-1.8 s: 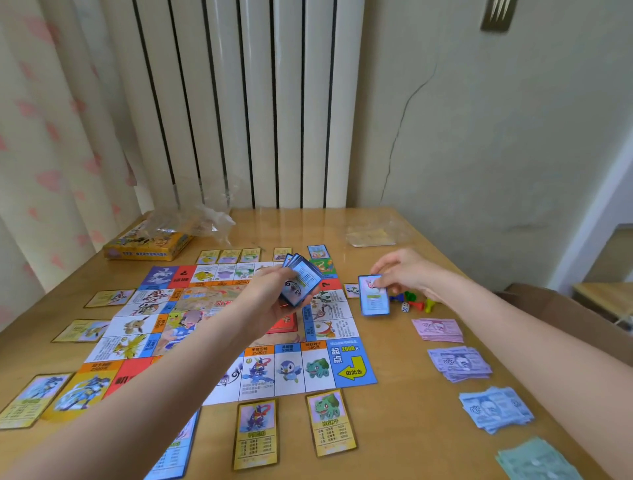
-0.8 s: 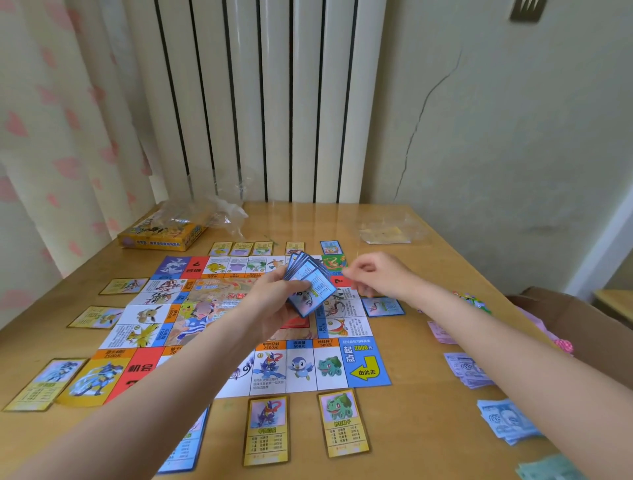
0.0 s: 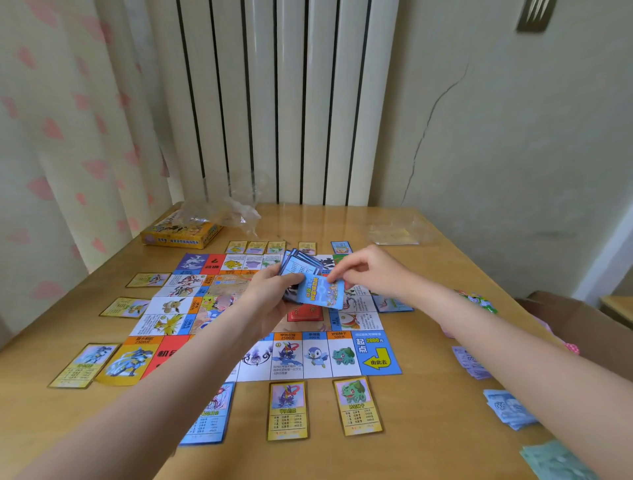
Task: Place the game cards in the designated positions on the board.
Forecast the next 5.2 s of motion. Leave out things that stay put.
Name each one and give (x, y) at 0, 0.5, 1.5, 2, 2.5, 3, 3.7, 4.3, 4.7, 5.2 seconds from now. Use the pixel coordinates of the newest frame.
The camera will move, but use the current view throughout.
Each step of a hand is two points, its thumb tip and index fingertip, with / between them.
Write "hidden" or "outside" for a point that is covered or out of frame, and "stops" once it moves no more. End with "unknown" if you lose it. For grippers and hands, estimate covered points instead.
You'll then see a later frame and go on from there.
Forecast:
stack of blue cards: (300, 271) (295, 279) (257, 286) (229, 311) (238, 314) (259, 309) (272, 242) (270, 246) (266, 243) (251, 251)
blue card with chandelier creature: (320, 291) (293, 278) (283, 345) (249, 406) (252, 411) stops
blue card with black dragon: hidden hidden (258, 286) (228, 313) (240, 326) (290, 311) (322, 240) (322, 247) hidden hidden
blue card with orange dragon: hidden hidden hidden hidden hidden hidden (273, 244) (271, 248) (269, 246) (255, 243)
left hand: (305, 276)/(308, 269) (300, 275)/(303, 275) (264, 294)/(266, 282) (237, 314)/(240, 305) (244, 315)/(250, 305) (270, 314)/(278, 301) (275, 248)/(278, 237) (273, 251)/(277, 241) (272, 245)/(275, 237) (249, 247)/(262, 251)
right hand: (342, 275)/(326, 276) (338, 265)/(341, 267) (287, 346)/(280, 318) (247, 414)/(253, 383) (255, 313)/(272, 327) (301, 294)/(308, 293) (324, 244)/(333, 243) (324, 249)/(335, 246) (272, 240)/(274, 244) (271, 246)/(272, 246)

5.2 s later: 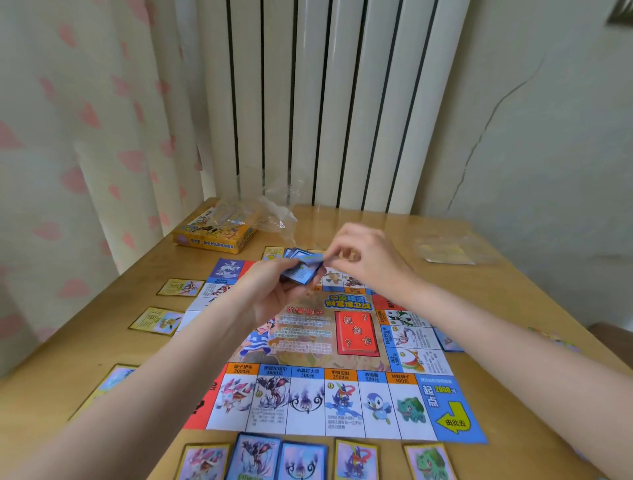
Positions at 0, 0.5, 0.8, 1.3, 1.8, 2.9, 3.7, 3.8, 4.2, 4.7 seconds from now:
stack of blue cards: (301, 267) (316, 277) (306, 244) (278, 242) (277, 245) (270, 248) (277, 255) (280, 257) (300, 250) (392, 308)
blue card with orange dragon: (308, 260) (349, 259) (340, 227) (353, 247) (334, 257) (323, 253) (330, 258) stops
blue card with red-orange bird: hidden (317, 286) (311, 250) (281, 242) (279, 244) (273, 248) (280, 254) (283, 257) (315, 263) (493, 347)
left hand: (299, 264)/(312, 267) (325, 277)/(332, 271) (317, 247)/(320, 232) (284, 244)/(283, 232) (283, 248)/(284, 237) (278, 252)/(276, 239) (285, 261)/(288, 249) (288, 261)/(292, 252) (312, 263)/(322, 252) (392, 305)/(400, 302)
right hand: (326, 264)/(327, 265) (359, 255)/(360, 254) (335, 232)/(334, 215) (354, 248)/(362, 231) (332, 257)/(338, 247) (307, 258)/(309, 252) (325, 248)/(328, 245) (318, 235)/(318, 241) (319, 261)/(325, 264) (472, 331)/(454, 316)

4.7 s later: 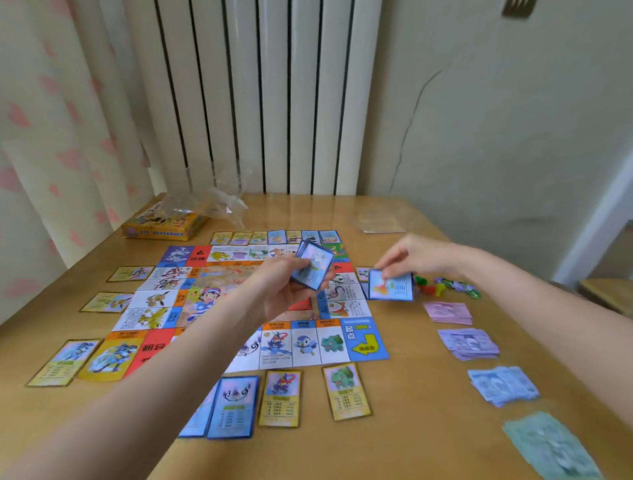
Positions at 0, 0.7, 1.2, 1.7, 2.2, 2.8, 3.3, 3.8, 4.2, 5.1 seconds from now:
stack of blue cards: (313, 264) (328, 288) (295, 283) (179, 256) (101, 251) (114, 252) (111, 227) (86, 250) (83, 258) (84, 271)
blue card with red-orange bird: (390, 285) (389, 308) stops
blue card with pale creature: (314, 266) (330, 292) (307, 295) (201, 251) (152, 251) (148, 256) stops
blue card with yellow-black creature: hidden hidden hidden hidden (105, 252) (118, 253) (144, 227) (142, 252) (133, 261) (132, 285)
blue card with penguin: hidden hidden hidden hidden hidden hidden hidden (93, 251) (89, 259) (91, 272)
left hand: (311, 262)/(319, 259) (325, 290)/(332, 283) (304, 292)/(312, 281) (184, 261)/(189, 249) (99, 252)/(102, 247) (111, 253)/(114, 246) (111, 227)/(116, 222) (99, 262)/(93, 248) (94, 266)/(88, 256) (95, 278)/(91, 267)
right hand: (381, 277)/(369, 268) (377, 302)/(380, 293) (310, 296)/(310, 274) (206, 250)/(210, 236) (159, 245)/(165, 236) (136, 222)/(139, 240) (156, 225)/(160, 212) (155, 249)/(157, 244) (150, 249)/(152, 254) (139, 277)/(146, 275)

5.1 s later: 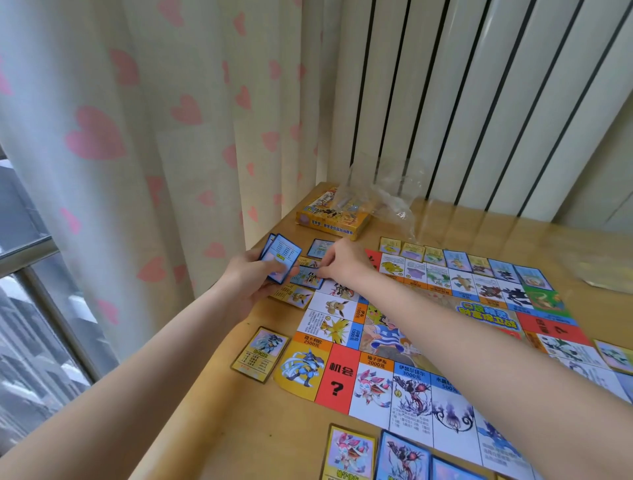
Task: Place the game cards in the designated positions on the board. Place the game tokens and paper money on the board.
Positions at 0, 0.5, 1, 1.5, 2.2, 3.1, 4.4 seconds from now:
stack of blue cards: (280, 257) (330, 267) hidden hidden hidden hidden hidden
blue card with penguin: (282, 258) (352, 263) (494, 302) (570, 431) outside outside outside
blue card with yellow bird: hidden hidden (464, 295) (540, 365) outside (393, 313) (295, 313)
left hand: (289, 268)/(284, 254) (334, 252)/(346, 265) (465, 313)/(479, 299) (544, 378)/(542, 366) outside (350, 301)/(357, 284) (303, 302)/(306, 289)
right hand: (315, 272)/(320, 271) (356, 260)/(361, 256) (498, 307)/(506, 282) (571, 424)/(569, 384) outside (405, 326)/(413, 312) (330, 279)/(305, 271)

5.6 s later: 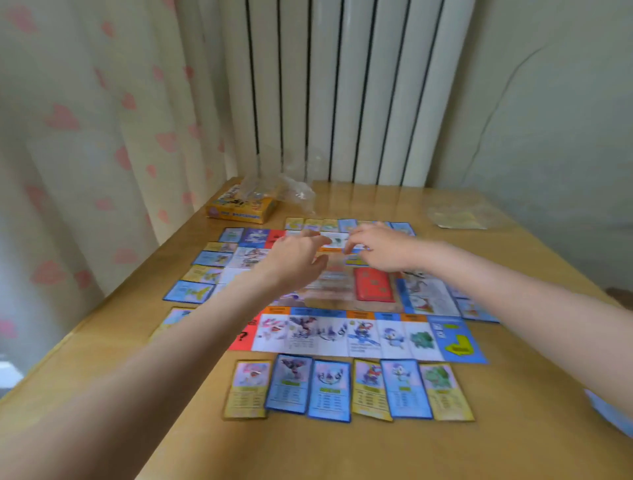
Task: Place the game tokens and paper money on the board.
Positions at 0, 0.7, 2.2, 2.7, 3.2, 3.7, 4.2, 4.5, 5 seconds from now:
blue pawn: hidden hidden (510, 285) (486, 274) (451, 320) (454, 325) stops
yellow pawn: (534, 294) (534, 294) (536, 292) (514, 278) (459, 322) stops
green pawn: (509, 283) (509, 283) (509, 283) (509, 283) (509, 283) (505, 280) (477, 277) (454, 274) (445, 325)
left hand: (332, 253)/(337, 235) (517, 304)/(516, 287) (493, 280)/(501, 273) (473, 274)/(473, 260) (437, 322)/(442, 318) (453, 282)/(460, 279) (473, 252)/(473, 264) (462, 265)/(457, 270) (451, 326)/(450, 325)
right hand: (369, 250)/(349, 251) (552, 320)/(543, 305) (549, 291)/(529, 287) (503, 287)/(513, 279) (454, 331)/(448, 319) (508, 266)/(503, 269) (469, 262)/(479, 252) (514, 272)/(509, 275) (519, 291)/(508, 287)

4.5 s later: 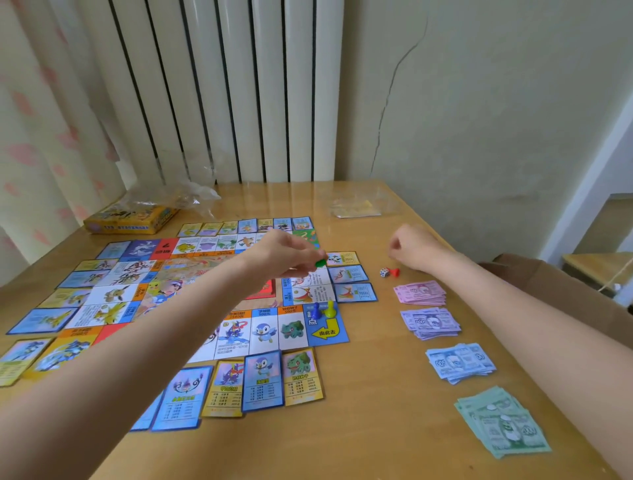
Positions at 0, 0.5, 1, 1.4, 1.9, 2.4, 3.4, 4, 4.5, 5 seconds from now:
green pawn: (320, 262) (316, 312) (318, 322) (322, 321) (320, 324) (320, 324) (320, 324) (320, 324) hidden hidden
red pawn: (395, 272) (391, 273) (339, 313) (336, 322) (336, 326) (336, 326) (336, 326) (336, 326) hidden hidden
small white die: (384, 272) (384, 272) (384, 272) (384, 272) (381, 275) (324, 302) hidden hidden hidden hidden
left hand: (323, 253)/(324, 258) (317, 313)/(320, 311) (319, 328)/(325, 319) (321, 327)/(326, 317) (302, 287)/(312, 287) (310, 299)/(312, 296) (310, 321)/(309, 308) (327, 274)/(336, 272) (418, 291)/(406, 278) (406, 300)/(403, 296)
right hand: (389, 253)/(387, 256) (396, 270)/(390, 268) (338, 325)/(337, 316) (330, 335)/(334, 323) (387, 273)/(377, 271) (328, 305)/(323, 298) (336, 312)/(328, 306) (387, 259)/(377, 263) (433, 301)/(422, 293) (430, 300)/(417, 289)

